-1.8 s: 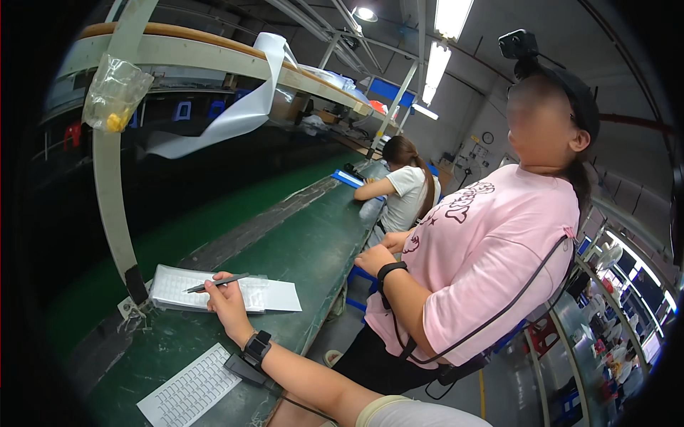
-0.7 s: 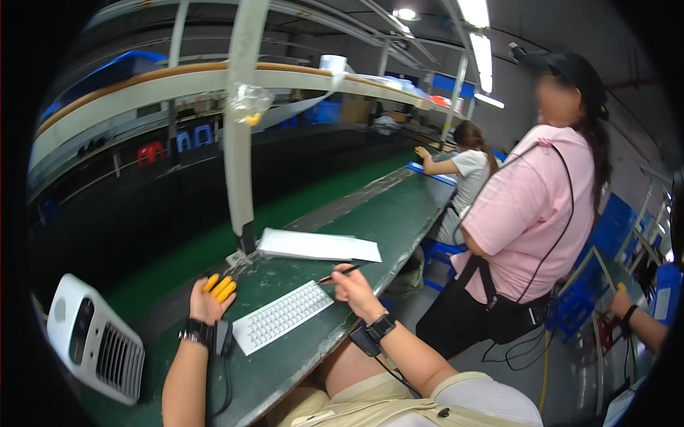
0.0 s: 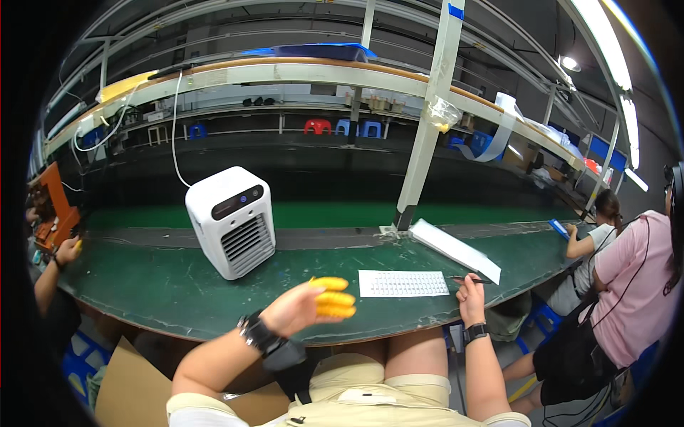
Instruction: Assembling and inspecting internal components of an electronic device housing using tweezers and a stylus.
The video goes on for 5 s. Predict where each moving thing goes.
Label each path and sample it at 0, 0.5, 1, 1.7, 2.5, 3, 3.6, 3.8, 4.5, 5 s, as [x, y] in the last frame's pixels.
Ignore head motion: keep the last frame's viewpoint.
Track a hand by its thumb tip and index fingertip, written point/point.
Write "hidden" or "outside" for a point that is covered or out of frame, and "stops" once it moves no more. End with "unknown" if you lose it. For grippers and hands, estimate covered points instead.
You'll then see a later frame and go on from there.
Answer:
black tweezers: [470, 280] [453, 269] [468, 272] [461, 279] [515, 253] [501, 266] [497, 264] [494, 258] [507, 257] [496, 254]
left hand: [319, 286]/[341, 284] [254, 314]/[269, 302] [271, 318]/[284, 306] [360, 213]/[373, 216] [338, 223]/[348, 225] [341, 224]/[350, 226] [344, 223]/[354, 226] [348, 223]/[357, 226] stops
right hand: [465, 276]/[466, 274] [450, 267]/[452, 265] [468, 268]/[464, 265] [459, 278]/[459, 271] [510, 255]/[511, 262] [489, 275]/[501, 275] [485, 278]/[494, 271] [483, 275]/[495, 269] [497, 272]/[506, 265] [486, 260]/[494, 256]

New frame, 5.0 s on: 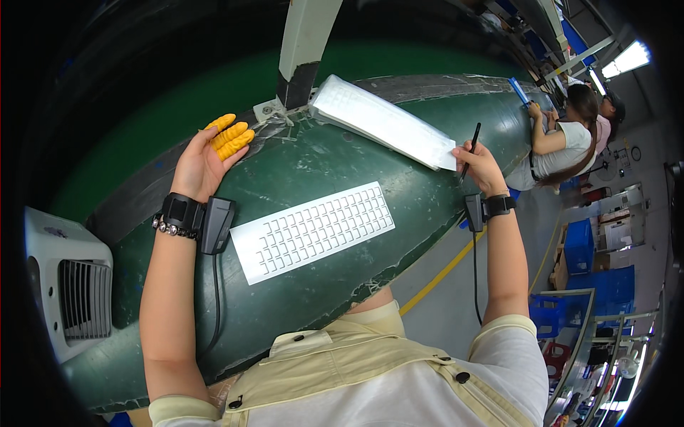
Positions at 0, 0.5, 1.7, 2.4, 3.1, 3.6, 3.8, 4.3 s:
black tweezers: [471, 148] [468, 152] [478, 156] [430, 193] [355, 162] [348, 177] [343, 169] [348, 163]
white sticker sheet: [440, 153] [428, 147] hidden hidden hidden hidden hidden hidden
left hand: [213, 124]/[233, 117] [215, 124]/[236, 116] [207, 288]/[251, 273] [203, 280]/[245, 265] [211, 282]/[241, 262] stops
right hand: [455, 153]/[467, 150] [457, 143]/[460, 148] [475, 155]/[469, 155] [414, 191]/[411, 202] [347, 177]/[347, 168] stops

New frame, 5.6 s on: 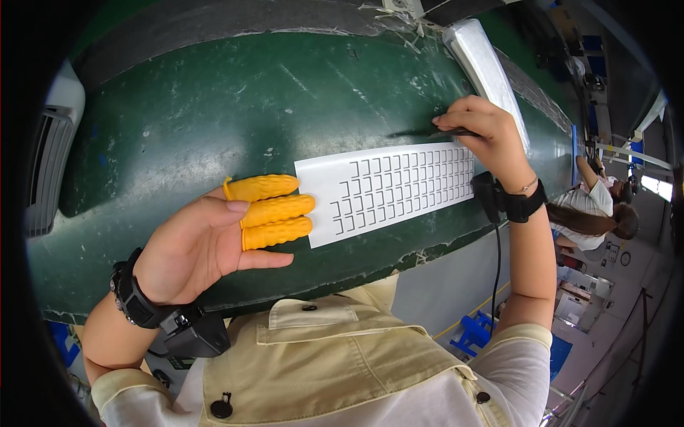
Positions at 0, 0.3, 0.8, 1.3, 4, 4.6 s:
black tweezers: [457, 132] [451, 138] [447, 139] [440, 115] [380, 31] [379, 39]
right hand: [459, 134]/[447, 121] [462, 135]/[450, 123] [460, 138]/[449, 123] [442, 124]/[442, 110] [369, 52]/[378, 51] [370, 57]/[375, 54]

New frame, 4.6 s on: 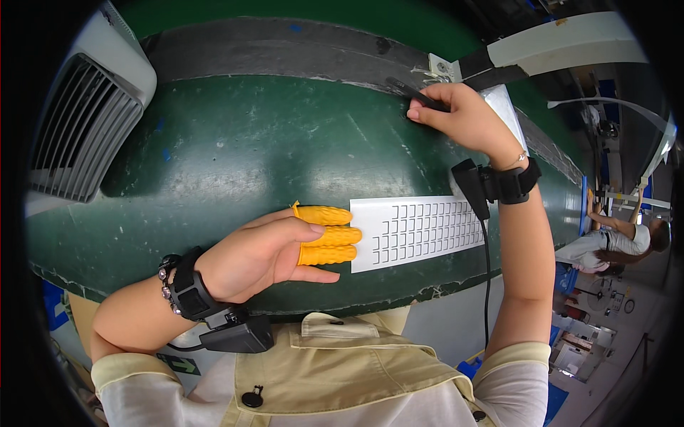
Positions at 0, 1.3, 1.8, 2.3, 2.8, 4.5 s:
black tweezers: [423, 99] [458, 87] [446, 123] [534, 217] [515, 259] [450, 212]
black plastic device housing: hidden outside outside outside outside [340, 240]
left hand: [320, 223]/[350, 221] [306, 200]/[355, 218] [303, 201]/[352, 215] [365, 205]/[392, 181] outside [322, 223]/[335, 189]
right hand: [414, 115]/[417, 112] [438, 105]/[446, 102] [432, 138]/[428, 95] [533, 219]/[518, 223] [513, 259]/[518, 252] [437, 207]/[447, 202]

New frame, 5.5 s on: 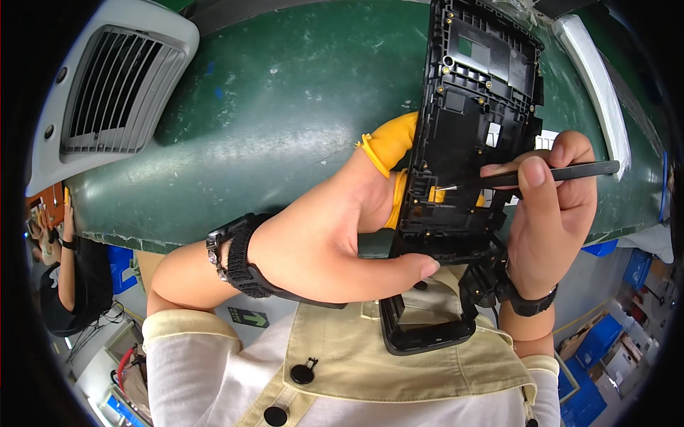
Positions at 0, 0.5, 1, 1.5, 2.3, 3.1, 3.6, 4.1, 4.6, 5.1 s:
black tweezers: [531, 176] [527, 173] [527, 175] [524, 173] [521, 160] [602, 206] [601, 209] [531, 174] [536, 171] [604, 68]
black plastic device housing: [465, 171] [462, 170] [462, 171] [462, 172] [445, 171] outside outside stops
right hand: [533, 157]/[545, 149] [529, 150]/[545, 146] [532, 152]/[545, 148] [529, 151]/[540, 148] [534, 146]/[535, 139] [604, 198]/[604, 199] [599, 200]/[607, 198] [512, 168]/[532, 156] [527, 163]/[543, 154] [631, 81]/[616, 64]

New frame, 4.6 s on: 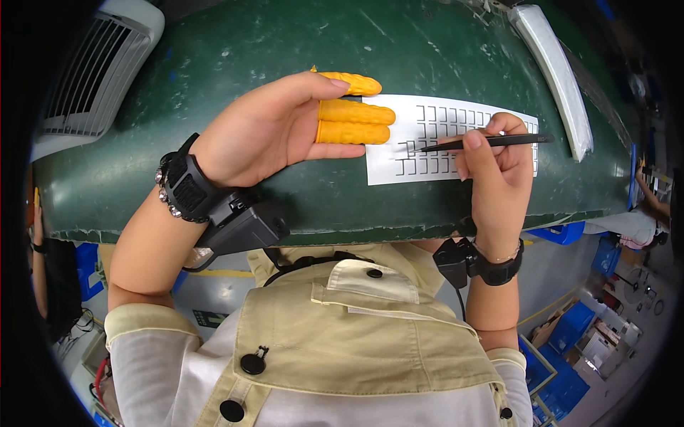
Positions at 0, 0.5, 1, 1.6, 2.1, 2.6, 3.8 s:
black tweezers: [481, 143] [555, 43] [554, 58] [540, 52] [542, 41] [564, 25] outside
left hand: [336, 72]/[378, 91] [329, 88]/[375, 101] [328, 88]/[371, 103] [316, 88]/[359, 100] [320, 102]/[365, 111] unknown
right hand: [470, 134]/[488, 126] [586, 54]/[570, 38] [564, 54]/[550, 45] [553, 47]/[531, 38] [541, 49]/[529, 22] [551, 20]/[583, 32] [451, 7]/outside

